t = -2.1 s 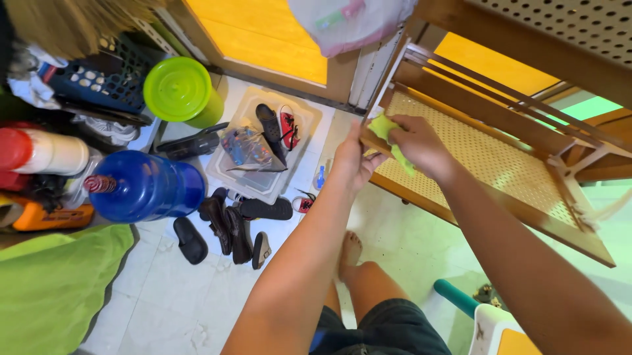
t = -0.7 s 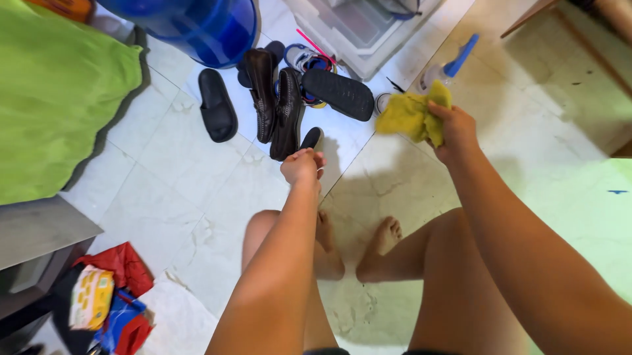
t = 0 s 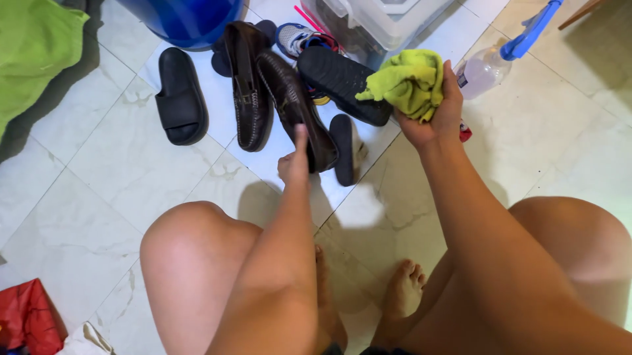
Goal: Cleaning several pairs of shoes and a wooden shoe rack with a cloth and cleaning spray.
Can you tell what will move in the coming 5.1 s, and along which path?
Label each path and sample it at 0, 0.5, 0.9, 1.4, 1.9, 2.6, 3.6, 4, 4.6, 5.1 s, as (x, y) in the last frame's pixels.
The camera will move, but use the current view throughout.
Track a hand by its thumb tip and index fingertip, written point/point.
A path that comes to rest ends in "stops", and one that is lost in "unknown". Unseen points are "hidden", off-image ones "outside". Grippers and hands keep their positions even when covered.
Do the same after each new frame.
yellow-green cleaning cloth: (407, 83) (413, 94) outside outside (416, 25) (399, 3) (335, 73) (336, 64) outside (442, 9)
brown leather loafer: (296, 108) (297, 93) (329, 20) (387, 74) (397, 96) (382, 55) outside outside (376, 82) (393, 54)
left hand: (312, 136)/(294, 162) (319, 144)/(299, 137) (314, 56)/(305, 26) (368, 139)/(350, 74) (382, 155)/(357, 71) (324, 70)/(343, 55) outside (339, 48)/(350, 25) (365, 98)/(388, 103) (332, 105)/(327, 61)
right hand: (449, 61)/(419, 56) (424, 73)/(409, 73) outside outside outside outside (361, 55)/(374, 2) (330, 82)/(342, 28) outside (456, 15)/outside

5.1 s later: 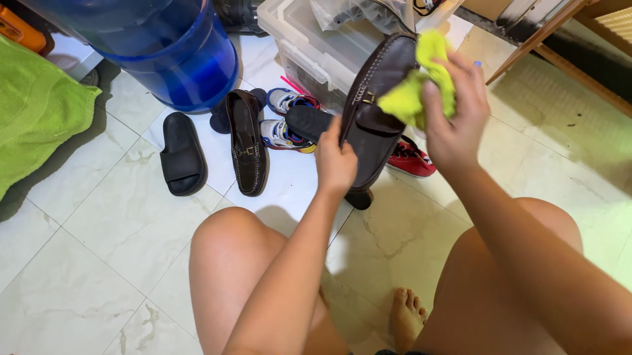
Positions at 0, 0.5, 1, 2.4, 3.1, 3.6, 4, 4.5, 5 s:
yellow-green cleaning cloth: (420, 84) (446, 54) hidden (358, 180) hidden hidden hidden hidden hidden
brown leather loafer: (376, 110) (368, 111) (395, 73) (319, 75) hidden hidden hidden hidden hidden
left hand: (342, 146)/(337, 115) (343, 128)/(331, 117) (375, 126)/(358, 91) (325, 100)/(341, 100) unknown
right hand: (428, 87)/(432, 65) (459, 49)/(454, 36) (381, 102)/(379, 97) (385, 200)/(354, 193) unknown

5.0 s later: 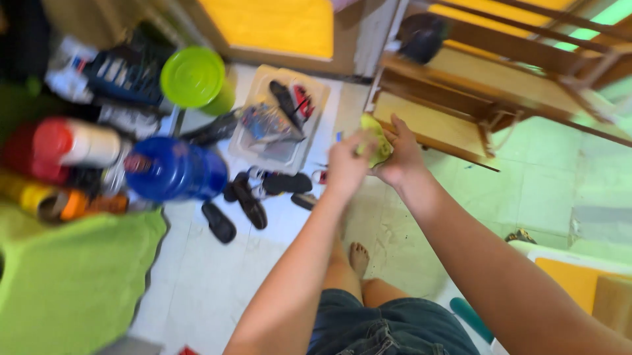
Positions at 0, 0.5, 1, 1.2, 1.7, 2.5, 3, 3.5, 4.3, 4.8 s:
yellow-green cleaning cloth: (375, 140) (332, 199) (312, 211) (312, 211) (315, 207) (307, 201) (303, 212) stops
brown leather loafer: (249, 202) (249, 202) (255, 203) (255, 204) (268, 218) (312, 215) (306, 223) (299, 217) (285, 214) (284, 212)
left hand: (373, 142)/(370, 131) (295, 237)/(291, 246) (290, 232)/(273, 226) (285, 227)/(269, 216) (283, 217)/(276, 223) (307, 220)/(305, 222) (305, 215)/(303, 212) (298, 214)/(299, 207) (302, 214)/(301, 208) (307, 214)/(304, 208)
right hand: (389, 118)/(365, 120) (334, 188)/(330, 187) (315, 203)/(307, 205) (314, 201)/(308, 205) (315, 198)/(309, 201) (311, 202)/(314, 189) (310, 214)/(306, 206) (308, 219)/(298, 216) (303, 210)/(300, 201) (304, 212)/(297, 210)

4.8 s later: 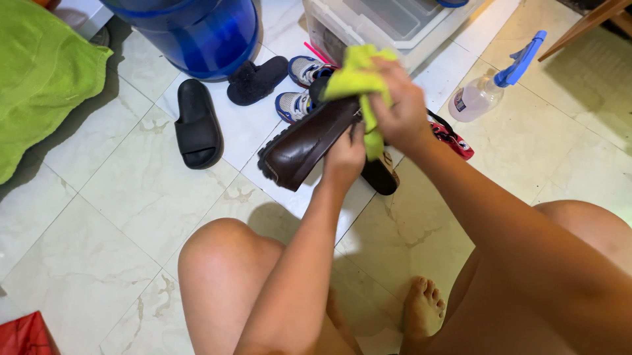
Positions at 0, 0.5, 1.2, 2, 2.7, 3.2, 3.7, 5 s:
yellow-green cleaning cloth: (359, 84) (356, 99) (371, 112) (383, 175) (332, 82) (347, 86) (406, 130) (480, 138)
brown leather loafer: (311, 141) (339, 106) (341, 93) (297, 84) (300, 70) (324, 115) (361, 126) hidden
left hand: (364, 123)/(363, 111) (327, 103)/(345, 92) (316, 77)/(354, 77) (257, 83)/(287, 66) (271, 74)/(315, 53) (299, 109)/(310, 92) (328, 124)/(340, 112) unknown
right hand: (368, 97)/(355, 78) (366, 110)/(374, 66) (361, 115)/(370, 93) (372, 165)/(368, 148) (327, 123)/(318, 92) (344, 113)/(337, 89) (429, 106)/(421, 108) unknown

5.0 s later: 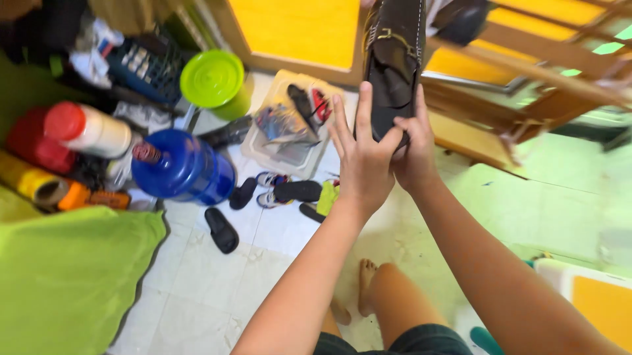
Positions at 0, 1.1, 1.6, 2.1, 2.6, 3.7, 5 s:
yellow-green cleaning cloth: (328, 197) (328, 197) (328, 197) (328, 197) (328, 197) (328, 218) (315, 231)
brown leather loafer: (460, 20) (524, 42) (507, 49) (513, 17) hidden hidden hidden
brown leather loafer: (393, 64) (495, 12) (484, 12) (469, 16) hidden hidden hidden
white and blue child's sneaker: (270, 199) (270, 199) (270, 199) (270, 199) (270, 199) (270, 199) (277, 228)
white and blue child's sneaker: (272, 179) (272, 179) (272, 179) (272, 179) (272, 179) (272, 179) (287, 208)
black slide sandal: (297, 191) (297, 191) (297, 191) (297, 191) (297, 191) (301, 215) (281, 252)
left hand: (385, 151)/(397, 133) (471, 66)/(482, 26) (468, 65)/(475, 34) (407, 93)/(409, 89) (290, 200)/(302, 190) (297, 224)/(301, 228) (300, 232)/(295, 220)
right hand: (404, 119)/(406, 77) (530, 44)/(538, 46) (512, 51)/(511, 58) (429, 56)/(455, 17) (288, 228)/(271, 226) (336, 213)/(335, 212) (304, 225)/(298, 215)

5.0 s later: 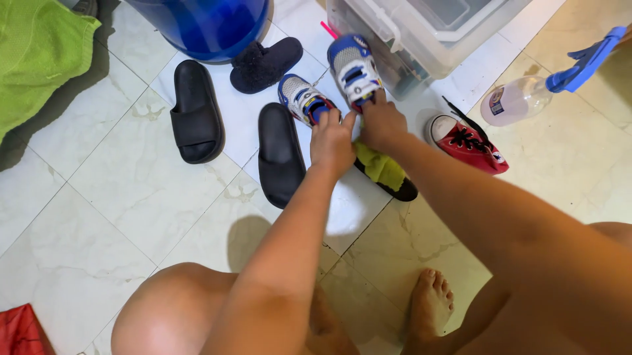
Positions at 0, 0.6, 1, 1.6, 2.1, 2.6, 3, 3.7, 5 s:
yellow-green cleaning cloth: (380, 166) (391, 134) (400, 146) (433, 128) (423, 118) (342, 106) (406, 100) (404, 108) hidden
white and blue child's sneaker: (306, 102) (309, 120) (310, 129) (342, 145) (329, 75) (357, 145) (363, 117) (330, 133) hidden
white and blue child's sneaker: (354, 71) (344, 108) (348, 122) (389, 147) (382, 110) (396, 174) (384, 165) (366, 124) outside
left hand: (348, 147)/(354, 115) (352, 170)/(349, 126) (351, 145)/(349, 134) (397, 175)/(378, 159) (363, 195)/(371, 162) (349, 220)/(362, 201) (342, 233)/(353, 205) (397, 184)/(372, 163) unknown
right hand: (365, 138)/(365, 111) (450, 98)/(401, 109) (406, 136)/(420, 126) (423, 123)/(443, 109) (450, 88)/(430, 109) (365, 113)/(363, 97) (417, 101)/(425, 85) (412, 107)/(399, 112) unknown

